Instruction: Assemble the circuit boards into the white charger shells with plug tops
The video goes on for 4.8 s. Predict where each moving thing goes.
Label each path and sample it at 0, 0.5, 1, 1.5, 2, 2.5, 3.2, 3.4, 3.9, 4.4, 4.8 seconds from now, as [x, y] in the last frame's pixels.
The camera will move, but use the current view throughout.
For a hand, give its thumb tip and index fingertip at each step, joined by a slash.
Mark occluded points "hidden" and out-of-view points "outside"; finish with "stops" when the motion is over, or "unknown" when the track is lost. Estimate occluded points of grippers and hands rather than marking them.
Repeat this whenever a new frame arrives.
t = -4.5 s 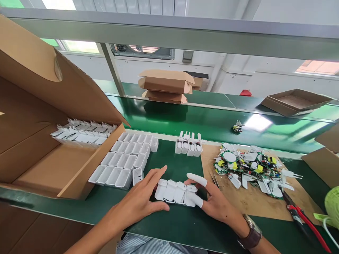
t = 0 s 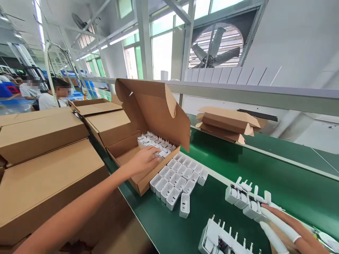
row of white chargers with plug tops: [225, 242] [225, 242] [225, 242] [225, 242] [225, 242] [225, 242] outside [267, 216] [255, 161] [242, 160] [239, 158]
white charger with plug top: hidden [166, 153] [173, 174] [186, 215] [200, 222] [198, 226] [200, 226] [221, 188] [235, 153] [226, 153] [224, 152]
left hand: [158, 159]/[161, 155] [166, 159]/[175, 151] [162, 165]/[169, 158] [187, 223]/[204, 201] [204, 218]/[210, 198] [194, 238]/[211, 204] [200, 241]/[212, 201] [223, 200]/[232, 166] [236, 163]/[236, 139] [232, 154]/[227, 141] [230, 143]/[228, 131]

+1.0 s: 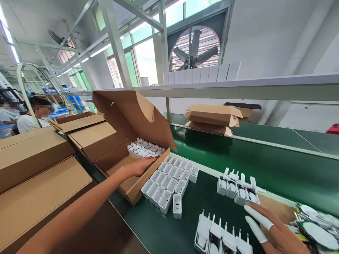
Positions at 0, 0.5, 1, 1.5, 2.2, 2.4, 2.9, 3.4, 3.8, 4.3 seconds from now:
row of white chargers with plug tops: [222, 238] [222, 238] [222, 238] [222, 238] [229, 251] [245, 202] [237, 151] [228, 152] [221, 151] [221, 151]
white charger with plug top: [163, 178] [177, 217] [192, 221] [192, 226] [193, 225] [206, 184] [220, 147] [214, 148] [208, 147] [208, 147]
left hand: [151, 170]/[159, 162] [176, 224]/[191, 199] [193, 216]/[199, 195] [186, 238]/[199, 201] [193, 240]/[201, 198] [208, 195]/[211, 160] [222, 156]/[219, 134] [219, 148]/[213, 136] [213, 138]/[210, 127] [191, 203]/[194, 192]

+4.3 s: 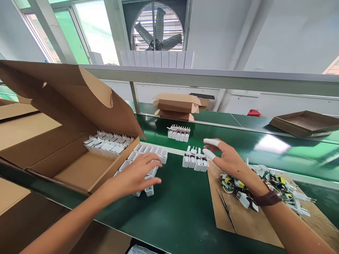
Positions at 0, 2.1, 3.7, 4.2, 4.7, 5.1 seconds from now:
white charger shell: [149, 189] [181, 189] [178, 180] [181, 181] [180, 180] [178, 178]
left hand: [159, 178]/[161, 169] [178, 197]/[184, 180] [180, 187]/[183, 166] [183, 191]/[184, 165] [182, 190]/[181, 165] [181, 189]/[180, 163]

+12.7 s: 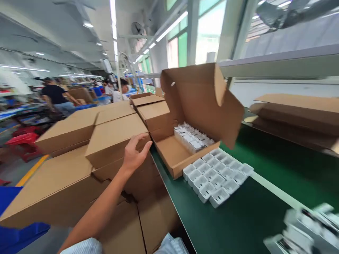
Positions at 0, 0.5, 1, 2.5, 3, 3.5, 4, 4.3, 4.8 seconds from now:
white charger shell: hidden [285, 253] outside outside outside outside outside outside [266, 202]
circuit board with white plug top: hidden [289, 249] outside [291, 252] outside outside outside outside [269, 200]
left hand: [149, 143]/[148, 137] outside/[286, 217] outside/[287, 213] [285, 238]/[287, 217] outside/[309, 240] outside/[315, 240] outside/[316, 241] outside/[308, 234] [271, 209]/[265, 188]

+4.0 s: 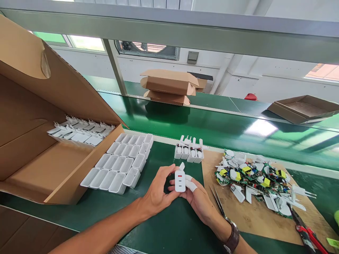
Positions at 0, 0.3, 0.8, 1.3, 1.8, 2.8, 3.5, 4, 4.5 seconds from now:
white charger shell: [180, 181] [176, 177] [165, 154] [172, 150] stops
circuit board with white plug top: [180, 179] [178, 175] [165, 152] [172, 147] stops
white charger shell: [131, 177] [131, 177] [131, 177] [131, 177] [132, 178] [172, 187] [173, 187] [173, 184] [166, 179]
left hand: [179, 186]/[175, 165] [178, 184]/[174, 163] [166, 158]/[160, 146] [170, 166]/[168, 150] [129, 184]/[128, 183] [171, 196]/[172, 195] [169, 197]/[171, 196] [173, 201]/[173, 184] [166, 191]/[169, 168]
right hand: [184, 178]/[176, 176] [184, 177]/[177, 173] [182, 184]/[176, 176] [181, 188]/[174, 177] [179, 188]/[174, 178] [235, 193]/[225, 184] [263, 177]/[256, 174] unknown

